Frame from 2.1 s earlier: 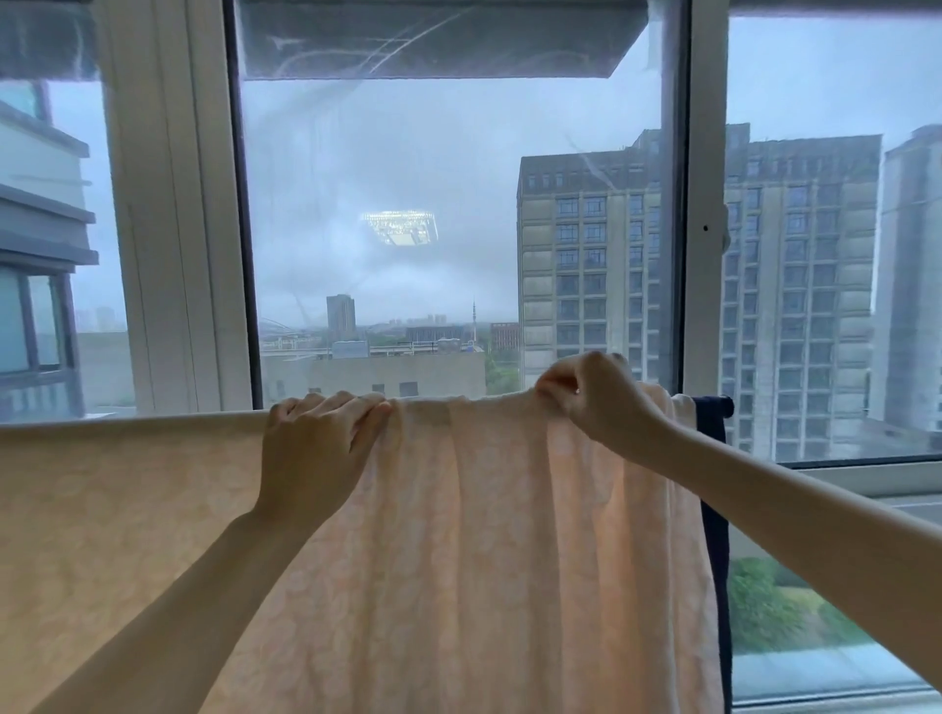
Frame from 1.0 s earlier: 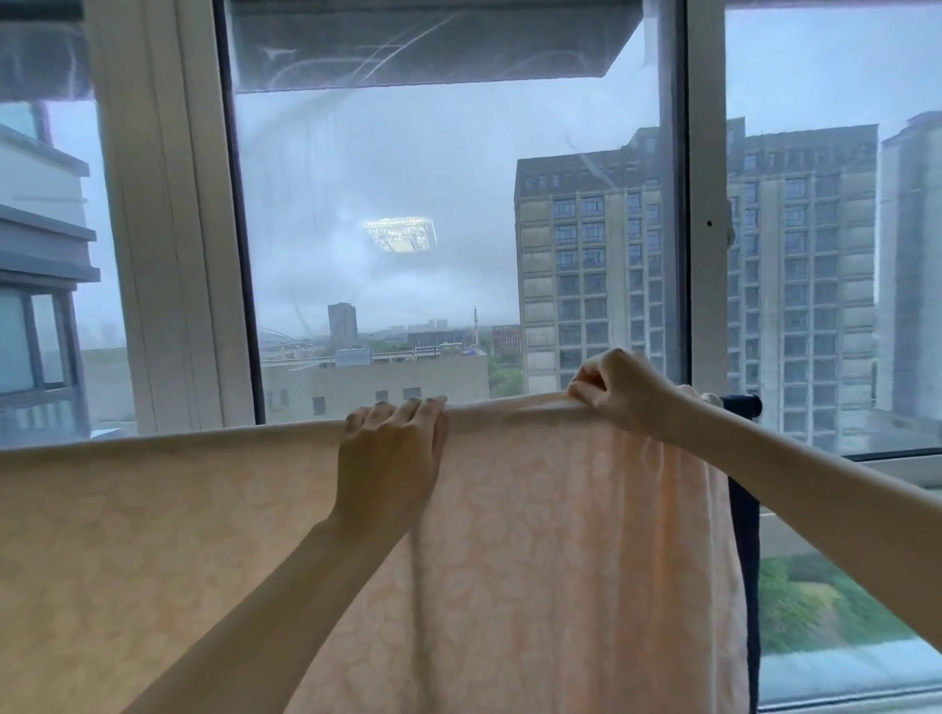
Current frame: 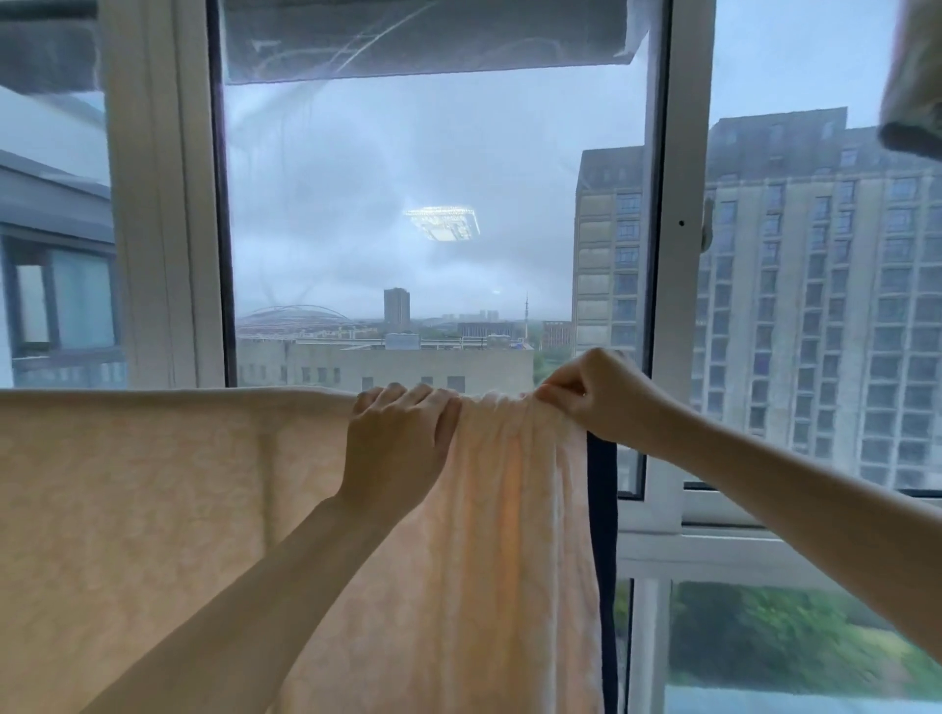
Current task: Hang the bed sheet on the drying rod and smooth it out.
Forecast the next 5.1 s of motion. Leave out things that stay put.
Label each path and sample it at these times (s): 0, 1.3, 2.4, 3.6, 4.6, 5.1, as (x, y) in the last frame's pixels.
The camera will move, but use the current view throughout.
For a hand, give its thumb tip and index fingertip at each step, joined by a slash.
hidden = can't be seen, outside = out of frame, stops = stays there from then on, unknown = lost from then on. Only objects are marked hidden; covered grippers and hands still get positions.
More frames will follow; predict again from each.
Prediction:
peach leaf-patterned bed sheet with navy trim: (331, 552) (384, 548) (416, 515) (376, 576) (387, 639) (425, 651)
left hand: (454, 397)/(446, 413) (455, 395)/(452, 409) (495, 340)/(496, 347) (509, 449)/(485, 456) (566, 475)/(558, 484) (587, 353)/(580, 364)
right hand: (538, 391)/(533, 397) (630, 328)/(626, 336) (654, 353)/(644, 377) (593, 435)/(603, 437) (585, 456)/(580, 471) (619, 352)/(616, 358)

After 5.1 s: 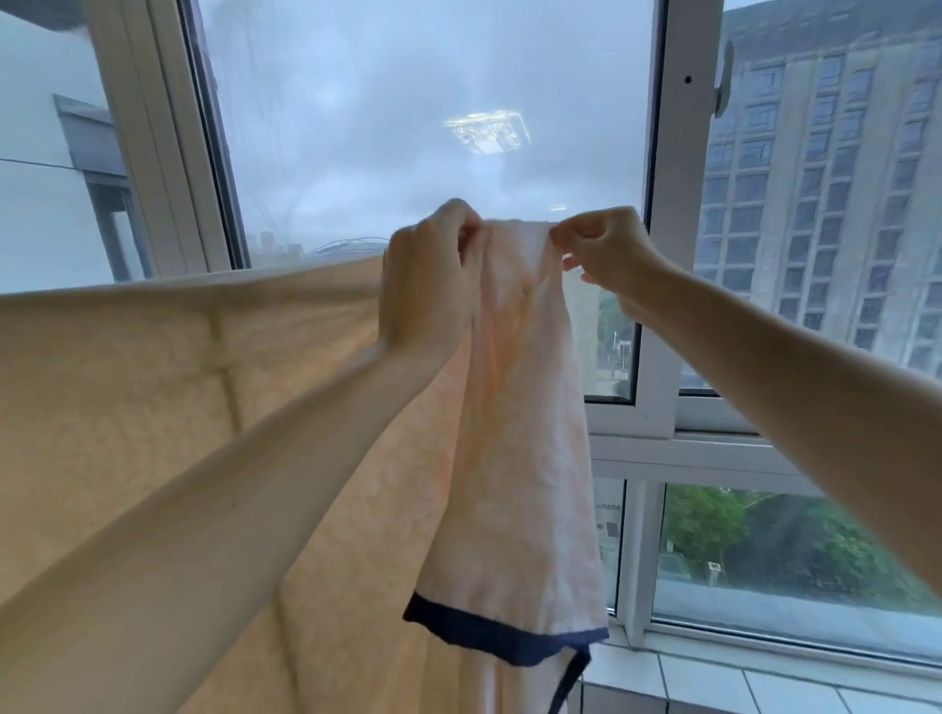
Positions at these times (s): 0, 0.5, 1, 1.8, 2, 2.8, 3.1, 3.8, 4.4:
peach leaf-patterned bed sheet with navy trim: (324, 501) (309, 527) (299, 511) (261, 429) (258, 418) (218, 417) (207, 413) (123, 412) (98, 415)
left hand: (481, 225)/(481, 239) (498, 273)/(499, 284) (499, 285)/(498, 302) (286, 280)/(281, 307) (265, 273)/(238, 309) (223, 285)/(229, 290) (150, 289)/(169, 291) (71, 234)/(83, 240) (43, 288)/(70, 298)
right hand: (553, 231)/(545, 238) (537, 284)/(539, 304) (538, 320)/(533, 344) (424, 281)/(454, 303) (419, 278)/(419, 288) (387, 277)/(382, 280) (302, 291)/(311, 287) (188, 223)/(196, 235) (185, 287)/(187, 282)

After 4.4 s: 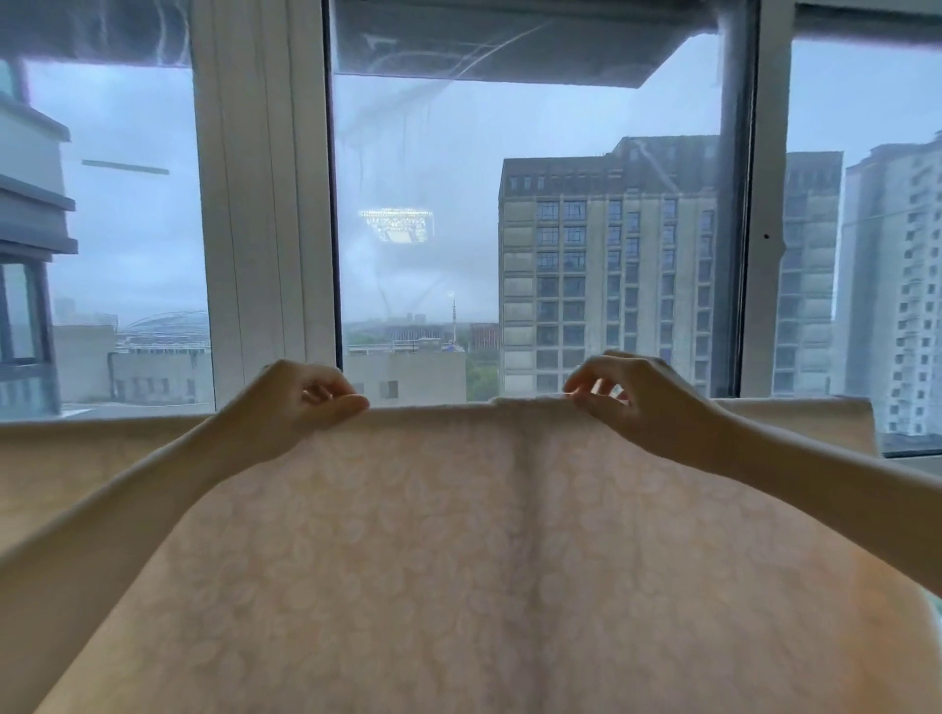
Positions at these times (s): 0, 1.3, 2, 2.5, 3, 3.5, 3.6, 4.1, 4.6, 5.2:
peach leaf-patterned bed sheet with navy trim: (471, 559) (309, 557) (87, 597) (130, 539) (76, 575) outside outside outside outside outside
left hand: (367, 401)/(360, 411) (205, 397)/(179, 432) (56, 410)/(49, 421) (71, 335)/(58, 344) outside outside outside outside outside outside
right hand: (572, 398)/(564, 392) (358, 400)/(382, 418) (226, 402)/(233, 406) (231, 332)/(236, 345) (188, 404)/(198, 414) outside/(23, 423) outside outside outside outside

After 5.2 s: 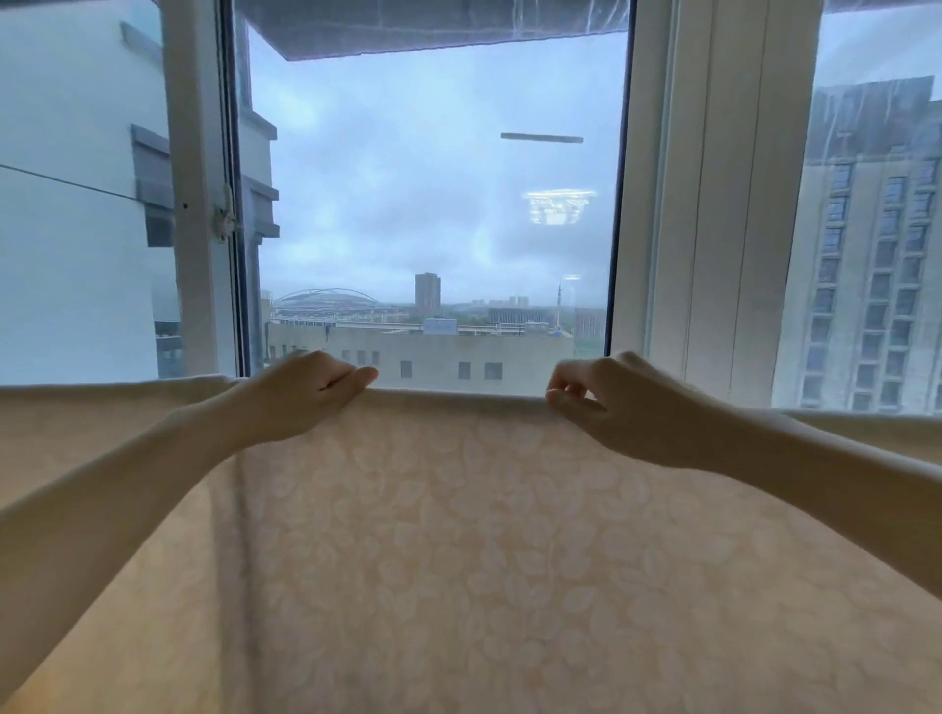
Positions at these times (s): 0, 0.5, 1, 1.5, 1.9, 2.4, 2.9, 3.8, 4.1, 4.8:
peach leaf-patterned bed sheet with navy trim: (478, 552) (375, 556) (235, 552) (214, 527) (263, 519) (168, 518) (85, 525) (137, 515) (112, 517) (88, 533)
left hand: (379, 373)/(328, 403) (245, 386)/(275, 368) (125, 392)/(144, 384) (124, 321)/(132, 328) (170, 363)/(141, 376) (42, 368)/outside outside (32, 383)/(37, 398) outside outside
right hand: (545, 389)/(553, 402) (387, 401)/(391, 388) (227, 392)/(243, 387) (247, 316)/(251, 327) (291, 357)/(293, 365) (133, 381)/(146, 381) (2, 390)/(21, 389) (58, 363)/(69, 369) (34, 381)/(43, 387) (2, 396)/(10, 392)

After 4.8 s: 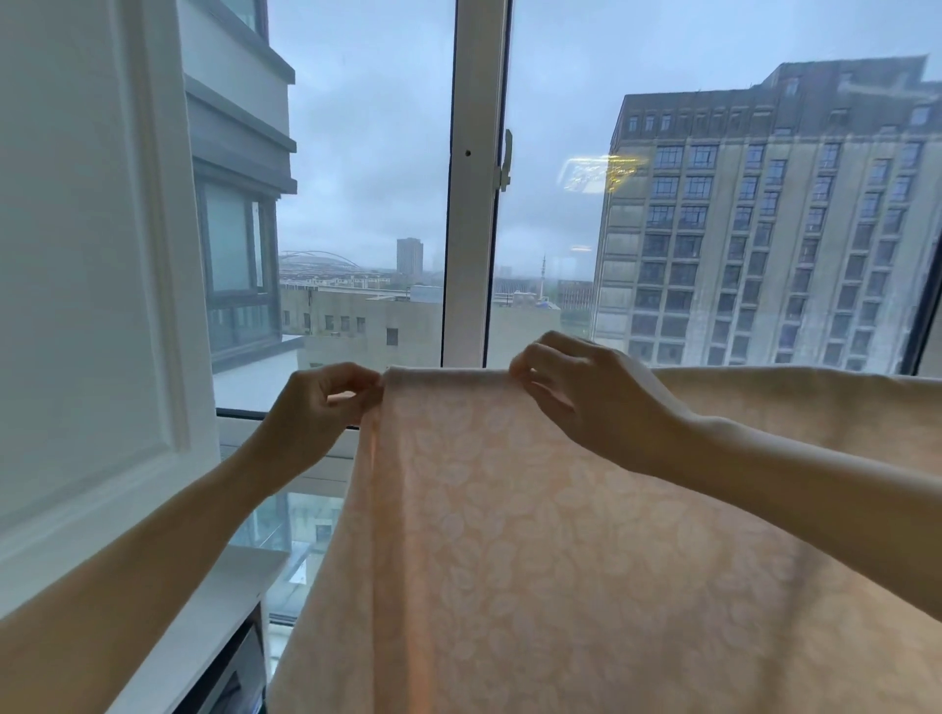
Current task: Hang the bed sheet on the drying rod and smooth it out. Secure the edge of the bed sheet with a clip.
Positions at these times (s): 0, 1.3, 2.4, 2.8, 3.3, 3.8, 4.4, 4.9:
peach leaf-patterned bed sheet with navy trim: (626, 545) (854, 604) (797, 598) (761, 597) (679, 628) stops
left hand: (382, 388)/(393, 385) (548, 355)/(546, 352) (488, 382)/(472, 364) (396, 418)/(400, 357) (295, 636)/(306, 566) outside unknown
right hand: (523, 383)/(517, 377) (852, 376)/(851, 380) (750, 422)/(726, 366) (680, 424)/(645, 363) (542, 549)/(511, 509) outside unknown

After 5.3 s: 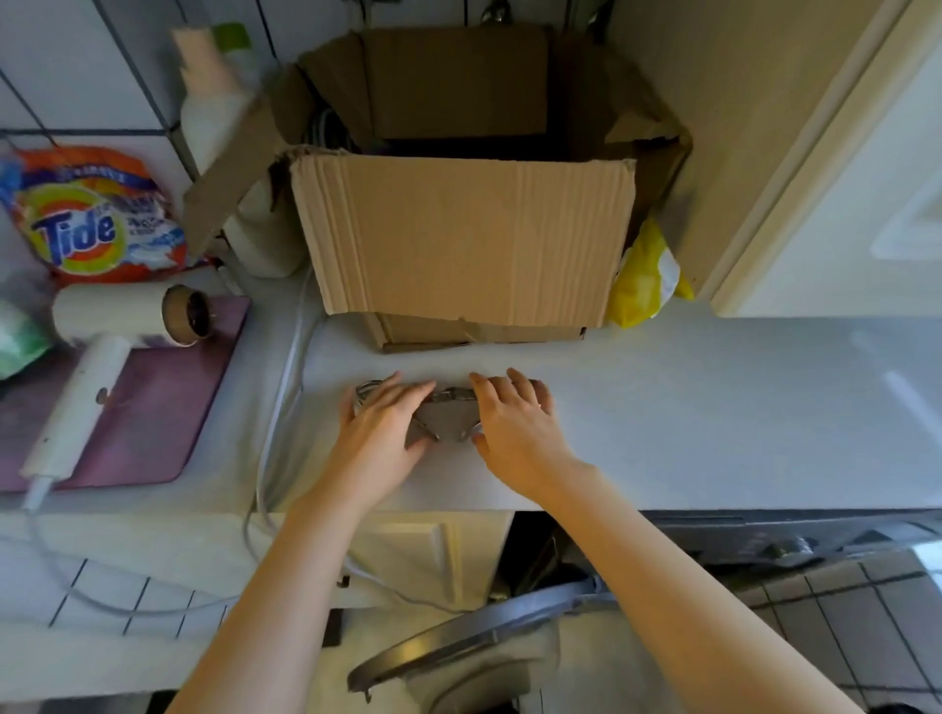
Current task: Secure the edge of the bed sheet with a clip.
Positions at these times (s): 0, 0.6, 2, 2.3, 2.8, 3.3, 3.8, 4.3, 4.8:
metal clothes clip: (397, 402) (423, 411) outside outside hidden hidden hidden hidden hidden
metal clothes clip: (483, 403) (490, 400) outside outside hidden hidden hidden hidden hidden
left hand: (433, 430)/(430, 374) (454, 424)/(432, 378) outside outside unknown
right hand: (476, 425)/(477, 367) (479, 417)/(487, 354) outside unknown

